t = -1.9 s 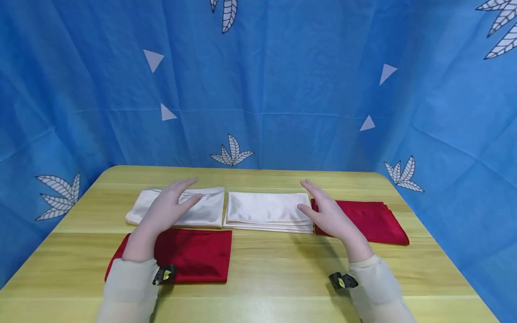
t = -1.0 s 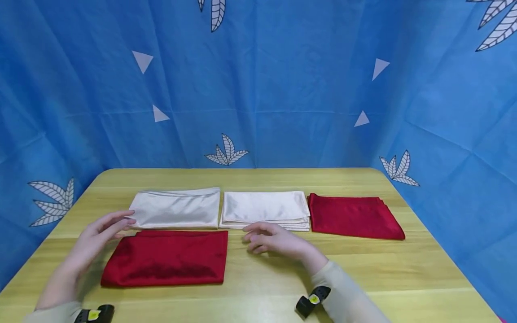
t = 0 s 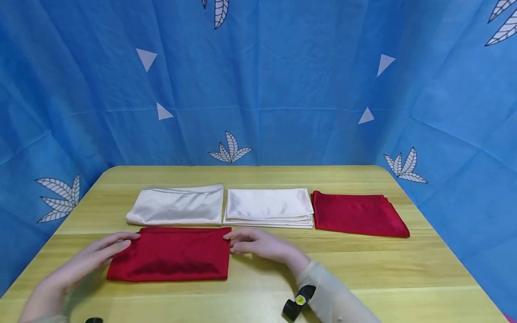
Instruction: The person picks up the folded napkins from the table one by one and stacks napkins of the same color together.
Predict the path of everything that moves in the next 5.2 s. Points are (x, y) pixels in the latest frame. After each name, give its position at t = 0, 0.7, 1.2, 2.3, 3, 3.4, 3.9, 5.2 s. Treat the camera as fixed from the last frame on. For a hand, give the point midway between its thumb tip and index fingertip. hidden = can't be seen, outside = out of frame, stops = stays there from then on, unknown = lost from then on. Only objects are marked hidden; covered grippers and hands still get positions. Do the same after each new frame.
folded red satin napkin: (172, 254) (175, 253) (180, 254) (218, 233) (302, 215) (335, 211) (357, 210) (356, 212)
left hand: (137, 237) (153, 241) (161, 245) (195, 228) (272, 212) (307, 205) (328, 207) (310, 215)
right hand: (231, 241) (218, 253) (220, 249) (256, 224) (341, 206) (376, 200) (397, 199) (395, 198)

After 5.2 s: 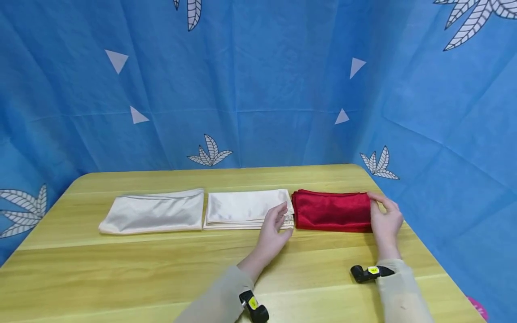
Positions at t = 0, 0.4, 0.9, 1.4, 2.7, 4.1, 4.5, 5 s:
left hand: (290, 215) (255, 219) (209, 216) (146, 210) (125, 215) (133, 227) (126, 223) (121, 216)
right hand: (371, 195) (320, 200) (257, 207) (207, 211) (192, 223) (189, 219) stops

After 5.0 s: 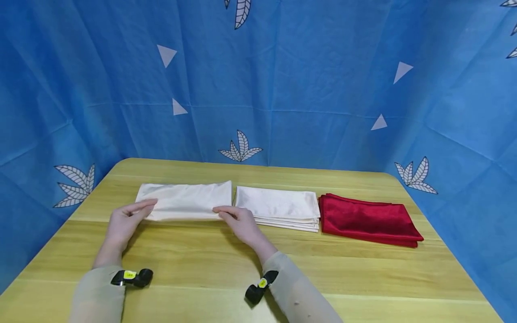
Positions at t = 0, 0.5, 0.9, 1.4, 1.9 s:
folded white satin napkin: (184, 202) (189, 196) (207, 194) (251, 196) (273, 199)
left hand: (158, 201) (162, 194) (180, 192) (224, 194) (243, 199)
right hand: (218, 209) (226, 202) (244, 200) (287, 203) (310, 203)

